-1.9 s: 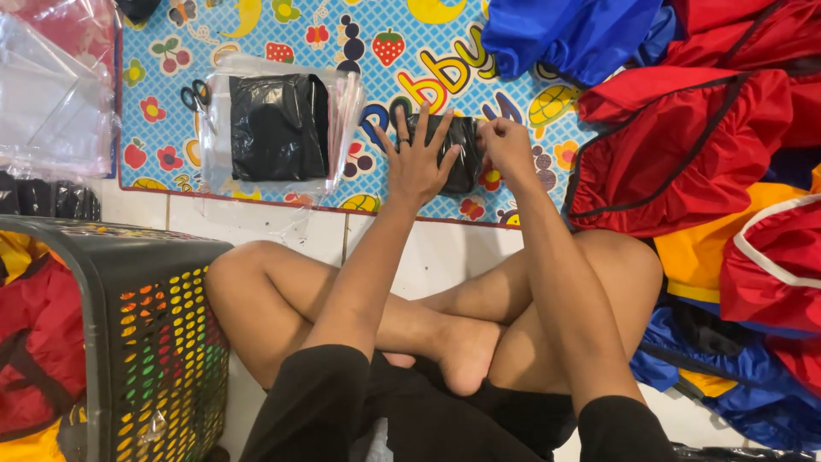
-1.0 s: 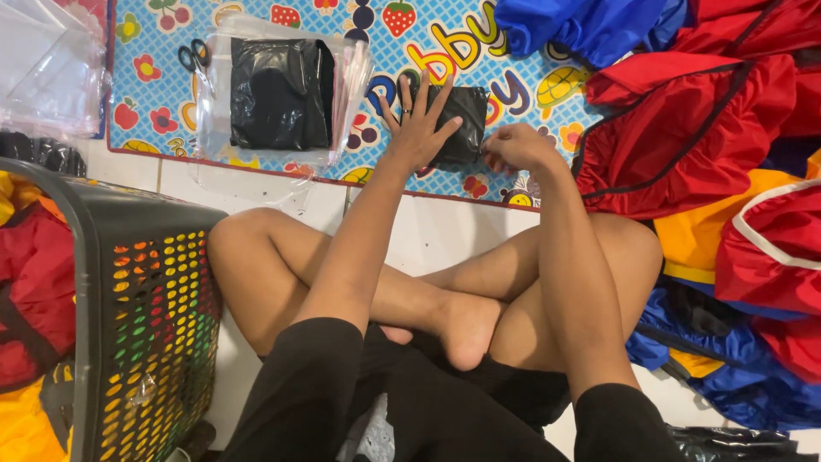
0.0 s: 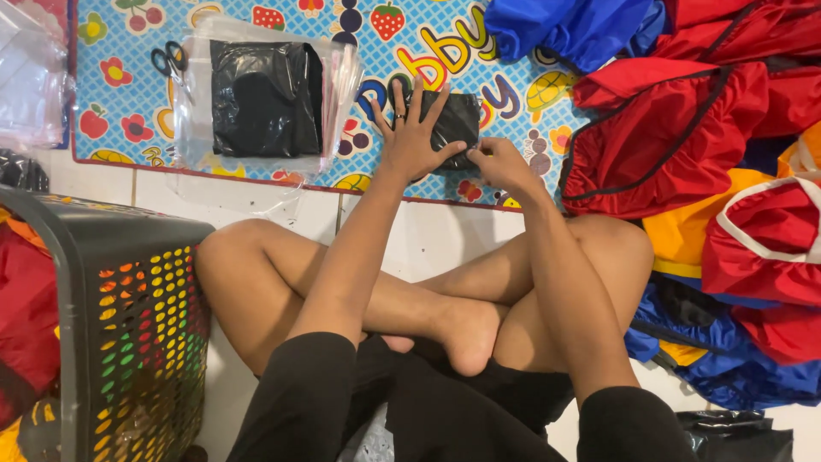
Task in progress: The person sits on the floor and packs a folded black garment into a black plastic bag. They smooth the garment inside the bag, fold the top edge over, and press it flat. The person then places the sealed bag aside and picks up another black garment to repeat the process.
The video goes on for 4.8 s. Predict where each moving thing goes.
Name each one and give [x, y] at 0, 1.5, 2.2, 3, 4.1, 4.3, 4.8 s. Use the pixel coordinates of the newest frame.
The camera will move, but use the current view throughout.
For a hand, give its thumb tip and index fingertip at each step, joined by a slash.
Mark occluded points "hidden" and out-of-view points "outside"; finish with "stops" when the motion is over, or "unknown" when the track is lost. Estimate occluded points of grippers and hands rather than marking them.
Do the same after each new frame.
left hand: [468, 145]/[447, 86] [434, 118]/[429, 80] [434, 113]/[430, 78] [435, 117]/[432, 85] [433, 113]/[428, 78] [431, 112]/[427, 76] [396, 81]/[402, 60]
right hand: [468, 149]/[481, 162] [439, 120]/[456, 88] stops

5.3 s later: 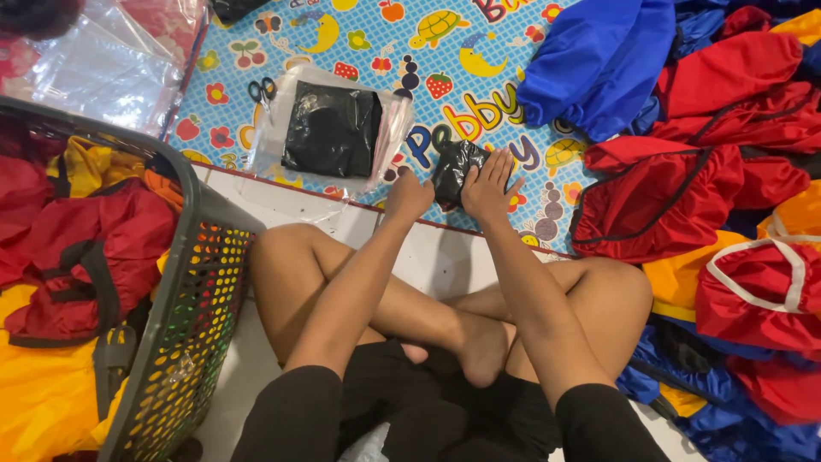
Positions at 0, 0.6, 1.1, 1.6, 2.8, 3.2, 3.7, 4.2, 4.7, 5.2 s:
black garment in plastic bag: [464, 177] [465, 165] [474, 169] [465, 171] [463, 190] [472, 179] [491, 179] [494, 189] [497, 192] [490, 177]
left hand: [430, 182]/[408, 175] [464, 170]/[439, 170] [459, 154]/[458, 149] [459, 158]/[460, 154] [418, 168]/[436, 165] [439, 159]/[452, 125] [480, 180]/[479, 153] [478, 190]/[482, 173] [485, 192]/[486, 179] [479, 178]/[481, 161]
right hand: [474, 167]/[496, 150] [480, 165]/[505, 155] [514, 135]/[513, 126] [494, 153]/[498, 144] [492, 191]/[456, 202] [492, 181]/[518, 159] [544, 168]/[559, 164] [553, 166]/[545, 180] [554, 164]/[548, 178] [550, 161]/[526, 179]

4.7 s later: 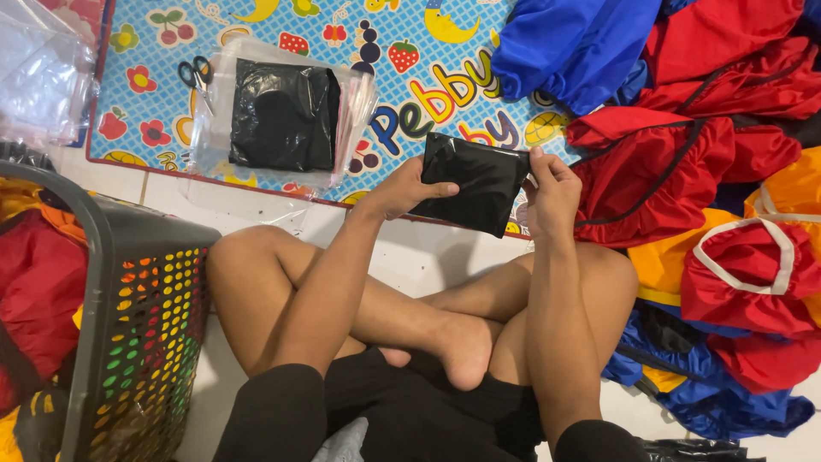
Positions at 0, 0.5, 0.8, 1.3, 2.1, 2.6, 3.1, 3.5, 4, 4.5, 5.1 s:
black garment in plastic bag: [472, 184] [463, 168] [464, 160] [468, 167] [452, 155] [466, 189] [473, 199] [465, 175] [462, 194] [465, 200] [464, 214]
left hand: [459, 187]/[460, 169] [451, 172]/[453, 150] [445, 165]/[448, 141] [440, 168]/[444, 145] [435, 160]/[434, 132] [454, 193]/[458, 170] [409, 123]/[464, 166] [463, 173]/[460, 168] [442, 183]/[447, 184] [446, 169]/[437, 208] [469, 205]/[468, 210]
right hand: [535, 148]/[529, 165] [530, 149]/[504, 168] [529, 154]/[516, 169] [523, 157]/[517, 163] [491, 186]/[500, 172] [521, 166]/[526, 154] [503, 172]/[504, 180] [498, 156]/[500, 164] [520, 161]/[516, 168] [524, 161]/[519, 180] [498, 173]/[487, 170]

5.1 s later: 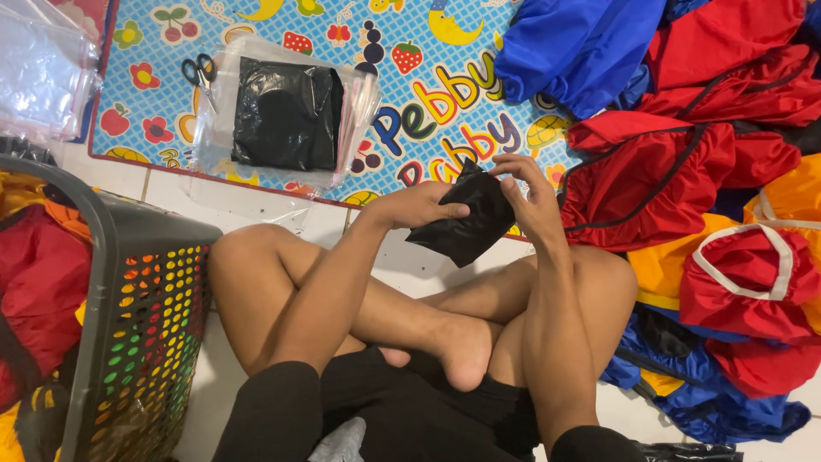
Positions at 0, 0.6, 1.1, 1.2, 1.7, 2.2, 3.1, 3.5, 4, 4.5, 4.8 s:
black garment in plastic bag: [467, 216] [462, 176] [474, 148] [471, 161] [452, 148] [471, 176] [469, 179] [466, 183] [455, 183] stops
left hand: [473, 207]/[471, 211] [464, 174]/[456, 161] [455, 157]/[427, 149] [447, 163]/[445, 179] [422, 149]/[425, 147] [469, 170]/[460, 140] [461, 154]/[441, 176] [470, 159]/[458, 166] [424, 145]/[423, 145] stops
right hand: [502, 175]/[491, 172] [548, 156]/[528, 157] [479, 182]/[493, 160] [481, 187]/[481, 168] [457, 201]/[455, 171] [518, 161]/[518, 160] [524, 163]/[521, 168] [519, 159]/[525, 158] [492, 155]/[495, 154] stops

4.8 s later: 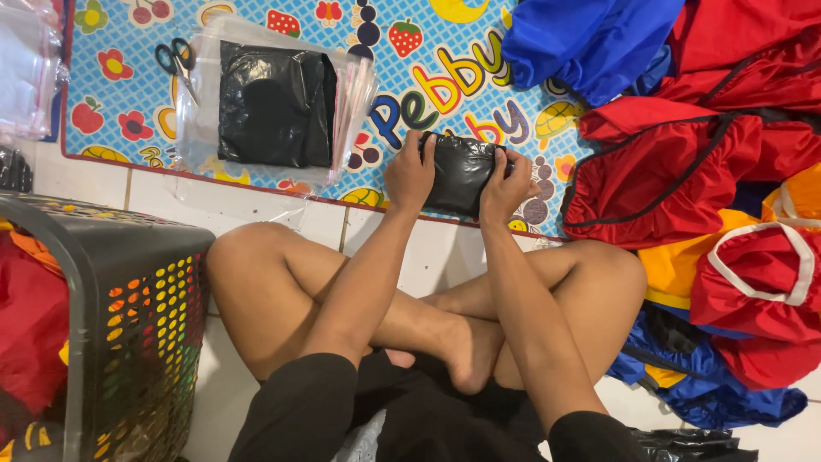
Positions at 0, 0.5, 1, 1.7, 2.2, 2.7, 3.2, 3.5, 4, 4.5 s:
left hand: [433, 138]/[424, 141] [479, 170]/[484, 141] [476, 165]/[483, 130] [477, 165]/[486, 133] [472, 163]/[478, 130] [471, 162]/[475, 124] [468, 160]/[476, 125] [469, 158]/[474, 125] stops
right hand: [498, 148]/[505, 153] [498, 150]/[504, 153] [499, 149]/[504, 153] [510, 150]/[512, 150] [483, 160]/[493, 133] stops

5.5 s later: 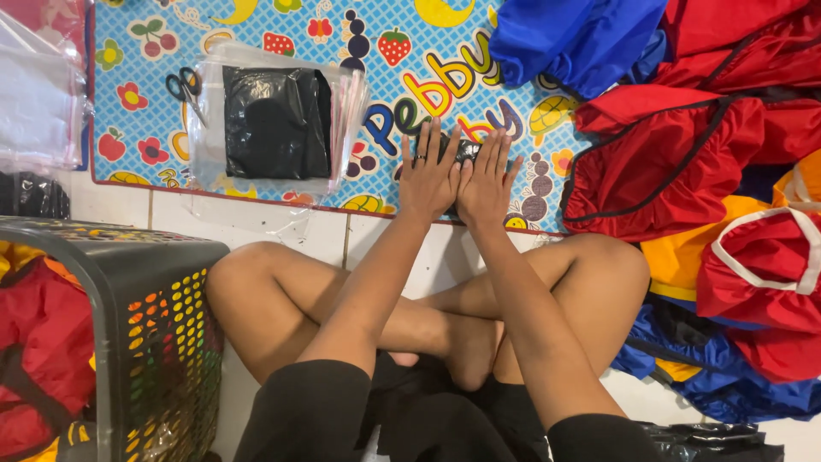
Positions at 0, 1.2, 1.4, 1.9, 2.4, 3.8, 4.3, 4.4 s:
left hand: [460, 161]/[461, 127] [416, 145]/[414, 157] [416, 142]/[417, 141] [465, 164]/[464, 133] [464, 163]/[468, 133] [451, 150]/[439, 117] [470, 158]/[468, 134] [467, 156]/[467, 129]

